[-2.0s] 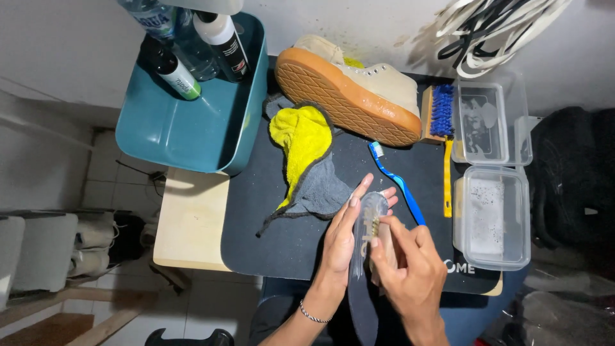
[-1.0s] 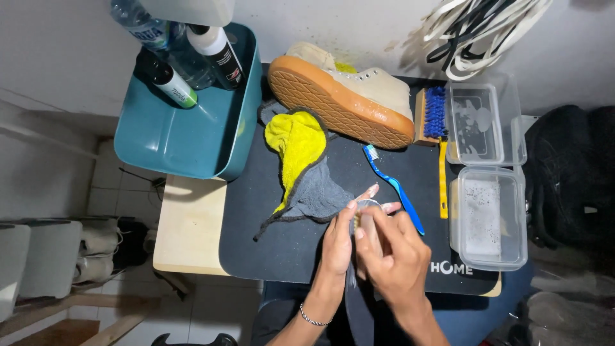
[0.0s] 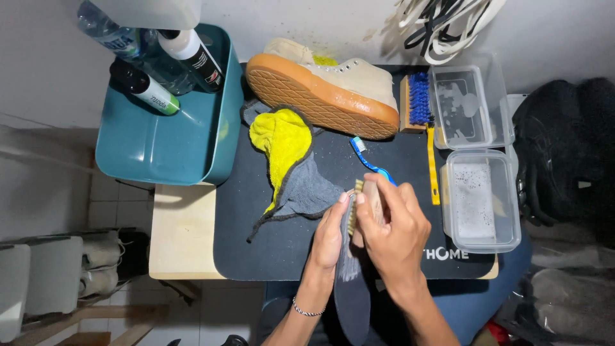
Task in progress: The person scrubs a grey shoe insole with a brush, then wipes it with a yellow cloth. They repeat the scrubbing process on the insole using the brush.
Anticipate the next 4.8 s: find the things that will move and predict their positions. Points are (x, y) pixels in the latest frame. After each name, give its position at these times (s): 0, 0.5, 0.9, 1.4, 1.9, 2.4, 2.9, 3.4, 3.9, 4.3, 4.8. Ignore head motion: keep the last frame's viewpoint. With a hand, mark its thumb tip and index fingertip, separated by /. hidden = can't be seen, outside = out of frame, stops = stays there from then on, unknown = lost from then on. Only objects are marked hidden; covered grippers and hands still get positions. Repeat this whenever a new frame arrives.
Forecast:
wooden brush with pale yellow bristles: (366, 211) (359, 209) (360, 237) (370, 254) (375, 261) (369, 265) (361, 256) (380, 215) (346, 262) (355, 234) (357, 222)
left hand: (347, 194)/(372, 196) (350, 196)/(372, 187) (350, 195)/(379, 184) (352, 196)/(375, 183) (353, 192)/(377, 187) (350, 189)/(376, 186) (346, 192)/(373, 186) (352, 210)/(376, 198) (339, 190)/(363, 169) (344, 193)/(375, 182) (344, 193)/(367, 177)
right hand: (361, 196)/(368, 178) (353, 192)/(359, 174) (356, 220)/(357, 203) (370, 238)/(372, 223) (368, 252)/(371, 234) (359, 253)/(364, 237) (357, 239)/(356, 226) (387, 196)/(387, 182) (344, 248)/(353, 236) (350, 223)/(363, 212) (354, 206)/(365, 195)

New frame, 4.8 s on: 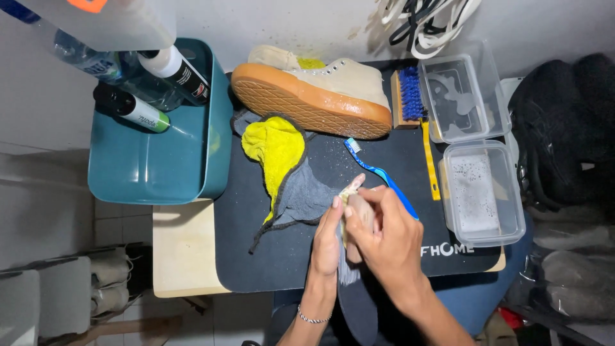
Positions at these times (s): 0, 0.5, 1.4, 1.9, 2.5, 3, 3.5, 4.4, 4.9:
wooden brush with pale yellow bristles: (355, 226) (364, 211) (369, 225) (359, 244) (357, 238) (367, 268) (371, 284) (514, 195) (461, 232)
left hand: (339, 197)/(363, 177) (347, 202)/(356, 175) (357, 207)/(371, 186) (339, 200)/(376, 191) (344, 203)/(377, 191) (342, 204)/(377, 196) (343, 202)/(372, 190) (338, 201)/(372, 190) (337, 201)/(369, 193)
right hand: (350, 210)/(361, 197) (361, 196)/(374, 181) (366, 204)/(377, 190) (357, 224)/(366, 214) (354, 218)/(365, 210) (364, 251)/(373, 240) (367, 273)/(373, 260) (522, 165)/(534, 155) (470, 204)/(480, 188)

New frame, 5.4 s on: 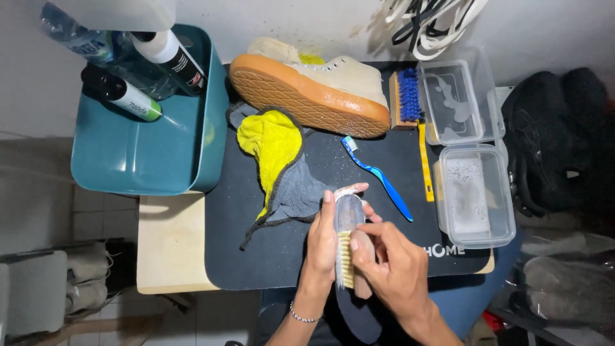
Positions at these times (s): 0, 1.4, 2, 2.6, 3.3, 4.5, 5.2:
grey shoe insole: (348, 268) (348, 264) (351, 258) (343, 231) (334, 228) stops
wooden brush with pale yellow bristles: (355, 261) (355, 240) (369, 228) (362, 211) (340, 226) (356, 193) (371, 173)
left hand: (326, 192)/(365, 185) (332, 184)/(361, 184) (343, 175)/(379, 188) (356, 151)/(380, 161) (343, 145)/(381, 151) (356, 153)/(381, 154) (373, 145)/(379, 154)
right hand: (357, 243)/(361, 235) (346, 220)/(357, 207) (365, 215)/(373, 197) (359, 210)/(376, 183) (338, 223)/(346, 197) (353, 185)/(364, 162) (370, 163)/(384, 141)

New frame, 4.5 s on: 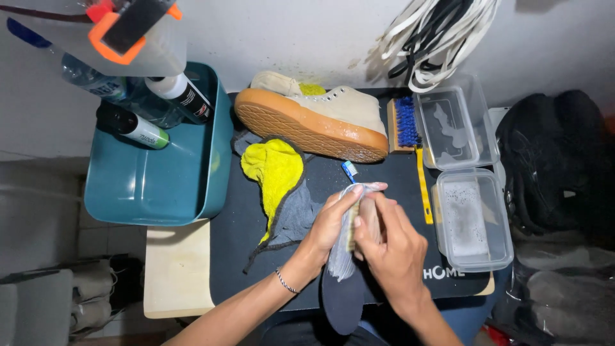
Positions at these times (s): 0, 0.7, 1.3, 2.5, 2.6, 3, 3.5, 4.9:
wooden brush with pale yellow bristles: (362, 227) (377, 206) (370, 214) (344, 255) (341, 269) (353, 234) (369, 221) (376, 216)
left hand: (362, 188)/(386, 187) (379, 181)/(384, 186) (364, 183)/(368, 208) (340, 173)/(382, 183) (341, 175)/(384, 187) (350, 176)/(387, 184) (363, 184)/(387, 184) (363, 187)/(380, 195)
right hand: (359, 219)/(370, 196) (376, 197)/(389, 175) (365, 204)/(377, 186) (345, 248)/(350, 227) (344, 262)/(347, 241) (351, 226)/(357, 210) (367, 212)/(377, 191) (377, 207)/(385, 189)

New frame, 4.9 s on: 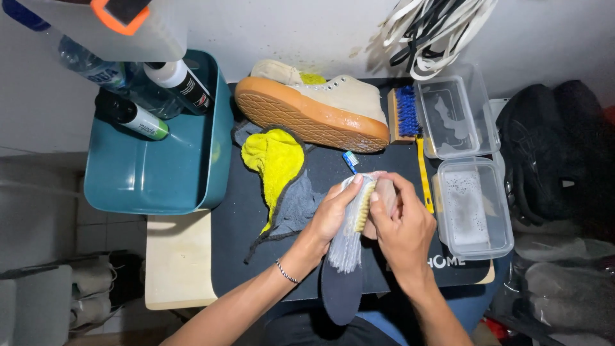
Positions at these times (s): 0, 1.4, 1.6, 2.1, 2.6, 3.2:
wooden brush with pale yellow bristles: (375, 206) (344, 255) (351, 210) (348, 230) (355, 236) (372, 218)
left hand: (361, 177)/(378, 185) (340, 164)/(379, 180) (345, 168)/(379, 178) (345, 168)/(385, 180) (360, 172)/(391, 180) (378, 176)/(382, 180)
right hand: (375, 196)/(383, 178) (345, 245)/(347, 227) (351, 198)/(354, 180) (345, 216)/(349, 199) (351, 224)/(361, 203) (369, 204)/(379, 183)

